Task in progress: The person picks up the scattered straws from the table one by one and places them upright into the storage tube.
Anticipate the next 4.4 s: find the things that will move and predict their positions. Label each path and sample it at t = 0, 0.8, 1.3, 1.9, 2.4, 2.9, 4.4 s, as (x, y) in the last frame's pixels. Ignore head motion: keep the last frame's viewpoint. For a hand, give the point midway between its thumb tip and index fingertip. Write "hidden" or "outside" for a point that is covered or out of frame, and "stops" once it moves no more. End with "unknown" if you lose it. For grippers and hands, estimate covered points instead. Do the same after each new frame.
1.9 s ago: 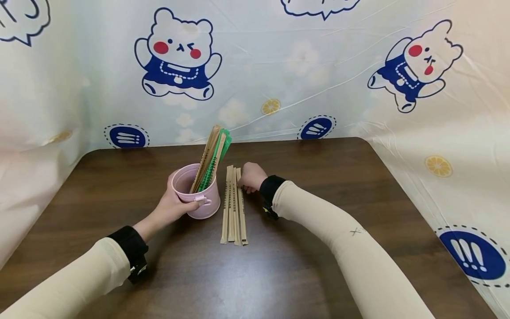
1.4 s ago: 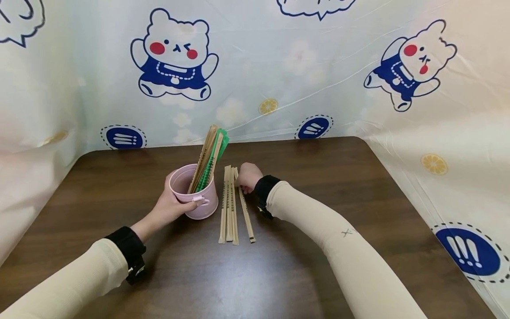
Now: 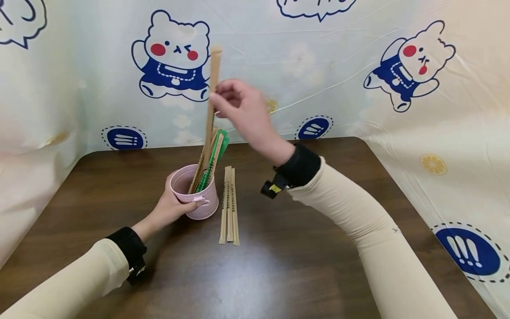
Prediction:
brown paper-wrapped straw: (211, 110) (190, 162) (192, 163) (196, 164) stops
brown paper-wrapped straw: (235, 206) (235, 206) (235, 206) (235, 206) (235, 206) (235, 206) (245, 189)
right hand: (203, 96) (181, 155) (188, 150) (232, 141) (234, 174) (231, 186) (233, 171)

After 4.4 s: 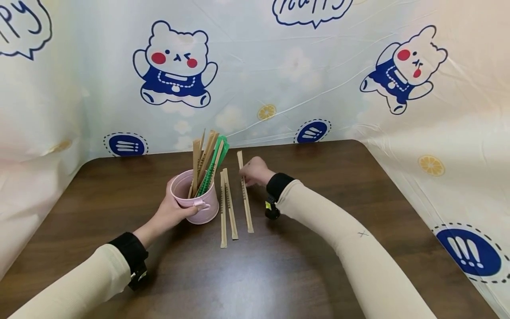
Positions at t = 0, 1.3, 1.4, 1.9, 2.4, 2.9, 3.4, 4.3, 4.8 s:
brown paper-wrapped straw: (245, 192) (203, 144) (200, 156) (200, 164) (201, 162) (201, 162) hidden hidden hidden
brown paper-wrapped straw: (230, 204) (230, 204) (230, 204) (230, 204) (230, 204) (230, 204) (230, 204) (231, 204) (241, 200)
right hand: (233, 174) (195, 133) (191, 146) (194, 173) (211, 170) (231, 170) (231, 190) (223, 183) (225, 180)

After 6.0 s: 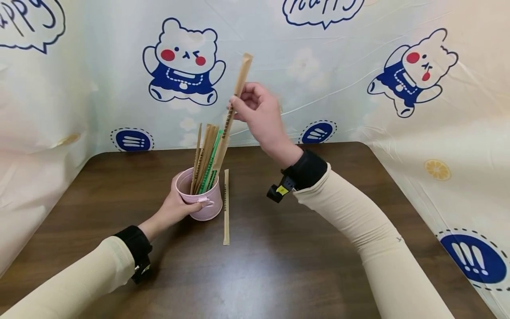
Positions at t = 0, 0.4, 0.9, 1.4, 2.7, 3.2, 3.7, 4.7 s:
brown paper-wrapped straw: (231, 113) (216, 147) (220, 162) stops
brown paper-wrapped straw: (226, 206) (226, 206) (226, 206) (226, 206) (226, 206) (226, 206) (226, 206) (236, 204)
right hand: (224, 97) (205, 137) (213, 160) (211, 166) (231, 151) (229, 174) (225, 186) (222, 185)

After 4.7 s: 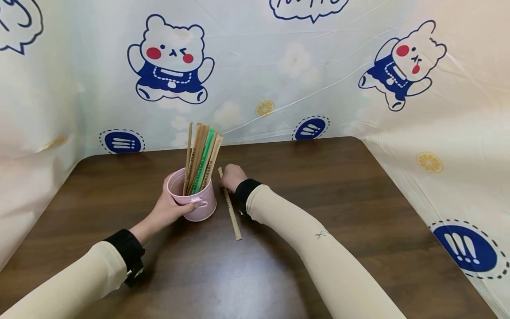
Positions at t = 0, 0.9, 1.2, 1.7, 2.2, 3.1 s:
brown paper-wrapped straw: (229, 204) (247, 167) (249, 133) (210, 131) (204, 155) (209, 163)
right hand: (215, 184) (237, 146) (241, 117) (204, 117) (195, 151) (202, 170)

